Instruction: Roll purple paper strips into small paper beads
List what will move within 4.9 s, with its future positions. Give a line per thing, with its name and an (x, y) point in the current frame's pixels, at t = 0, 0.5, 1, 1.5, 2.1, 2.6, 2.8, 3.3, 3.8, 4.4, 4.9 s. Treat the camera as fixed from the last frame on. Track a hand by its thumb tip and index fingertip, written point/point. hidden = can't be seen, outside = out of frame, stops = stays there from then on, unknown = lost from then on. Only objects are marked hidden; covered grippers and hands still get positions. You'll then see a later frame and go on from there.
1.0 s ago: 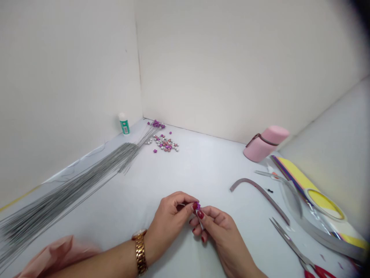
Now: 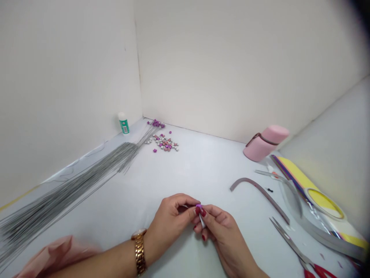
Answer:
left hand: (200, 206)/(202, 210) (194, 205)/(200, 206) (197, 204)/(203, 206) (197, 204)/(200, 208) (196, 207)/(204, 214) (198, 203)/(200, 207) (197, 203)/(199, 210) (197, 207)/(202, 209) (196, 206)/(198, 208) (197, 204)/(200, 201) (195, 205)/(201, 204)

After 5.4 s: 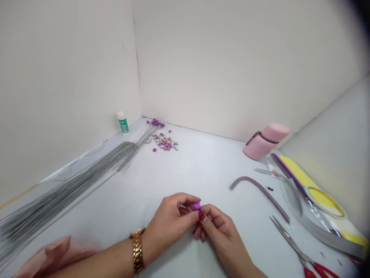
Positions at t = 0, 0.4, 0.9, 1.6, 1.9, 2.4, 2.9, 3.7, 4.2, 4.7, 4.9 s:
left hand: (200, 211)/(202, 204) (197, 205)/(201, 209) (195, 198)/(198, 205) (204, 208)/(208, 211) (204, 209)/(206, 210) (206, 209)/(209, 212) (204, 206)/(207, 208) (205, 207)/(208, 209) (205, 209)/(208, 210) (202, 205)/(205, 206) (203, 207)/(206, 209)
right hand: (198, 211)/(197, 221) (198, 211)/(198, 218) (198, 212)/(196, 218) (202, 206)/(202, 207) (202, 209)/(202, 205) (202, 209)/(200, 204) (204, 209)/(205, 209) (204, 208)/(206, 201) (202, 210)/(205, 202) (204, 205)/(202, 208) (202, 205)/(202, 213)

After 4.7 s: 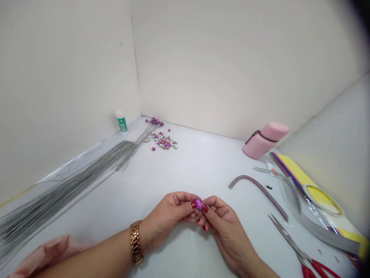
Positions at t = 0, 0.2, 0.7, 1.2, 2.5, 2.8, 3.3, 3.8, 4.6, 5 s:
purple folded paper bead on wire: (199, 205) (199, 205) (197, 206) (198, 206) (199, 223) (201, 222) (199, 211) (199, 210) stops
left hand: (201, 203)/(204, 204) (201, 205)/(204, 207) (202, 208)/(203, 208) (198, 203)/(200, 207) (200, 219)/(205, 203) (203, 217)/(206, 205) (200, 215)/(207, 217) (200, 214)/(207, 212) (200, 213)/(206, 207) (199, 210)/(205, 211)
right hand: (203, 203)/(201, 207) (201, 204)/(200, 211) (200, 206)/(202, 216) (197, 207)/(201, 218) (199, 210)/(202, 223) (201, 206)/(204, 218) (203, 202)/(205, 216) (204, 202)/(204, 216) stops

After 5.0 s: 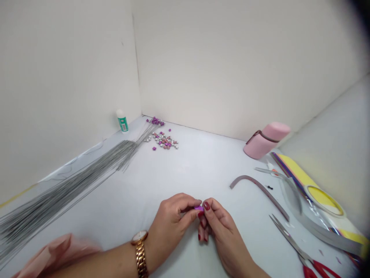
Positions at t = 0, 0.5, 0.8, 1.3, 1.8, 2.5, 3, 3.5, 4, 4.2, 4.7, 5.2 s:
left hand: (200, 210)/(206, 211) (202, 213)/(207, 208) (201, 210)/(207, 210) (207, 212)/(207, 213) (203, 208)/(202, 207) (202, 208)/(200, 202) (202, 203)/(208, 210) (203, 204)/(203, 212) (200, 203)/(200, 204) (198, 203)/(200, 198) (197, 204)/(201, 204) (202, 212)/(209, 210)
right hand: (204, 203)/(203, 218) (203, 205)/(205, 220) (206, 204)/(207, 219) (206, 205)/(205, 218) (211, 204)/(205, 214) (208, 207)/(203, 210) (206, 207)/(204, 218) (204, 213)/(202, 222) (207, 207)/(205, 211) (205, 214)/(201, 214) (204, 215)/(202, 219) (210, 205)/(207, 214)

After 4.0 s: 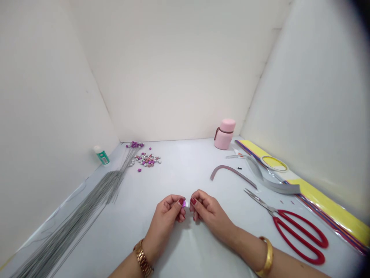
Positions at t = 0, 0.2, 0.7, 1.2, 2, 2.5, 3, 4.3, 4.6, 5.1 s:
left hand: (185, 200)/(186, 201) (184, 202)/(186, 197) (184, 203)/(187, 202) (188, 207)/(194, 203) (192, 206)/(194, 207) (190, 205)/(192, 205) (191, 208)/(194, 207) (188, 202)/(190, 206) (188, 205)/(188, 206) (183, 201)/(184, 200)
right hand: (191, 201)/(191, 206) (191, 208)/(188, 210) (190, 208)/(190, 213) (192, 198)/(193, 208) (191, 199)/(193, 207) (190, 198)/(192, 206) (190, 197)/(190, 207) (189, 196)/(190, 205) (189, 198)/(190, 206) (283, 219)/(278, 213)

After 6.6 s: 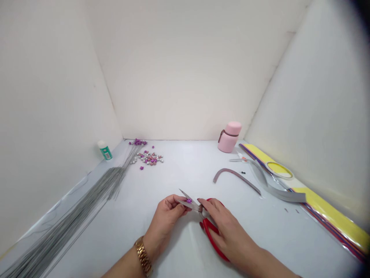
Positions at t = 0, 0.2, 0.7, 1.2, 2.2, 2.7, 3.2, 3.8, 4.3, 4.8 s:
purple folded paper bead on wire: (188, 201) (189, 201) (189, 205) (187, 204) (187, 204) (189, 205) (189, 206) (189, 207) (190, 210) (189, 205)
red-handled scissors: (204, 213) (205, 215) (209, 213) (215, 211) (227, 208) (208, 220) (208, 218) (207, 219) (207, 219) (264, 204)
left hand: (189, 201)/(190, 202) (189, 202)/(191, 203) (189, 203)/(189, 203) (186, 202)/(187, 200) (187, 202)/(185, 200) (190, 206)/(186, 208) (191, 207)/(188, 209) (191, 207)/(188, 210) (190, 209)/(186, 211) (188, 203)/(189, 197)
right hand: (209, 223)/(196, 202) (210, 224)/(197, 205) (214, 216)/(204, 200) unknown

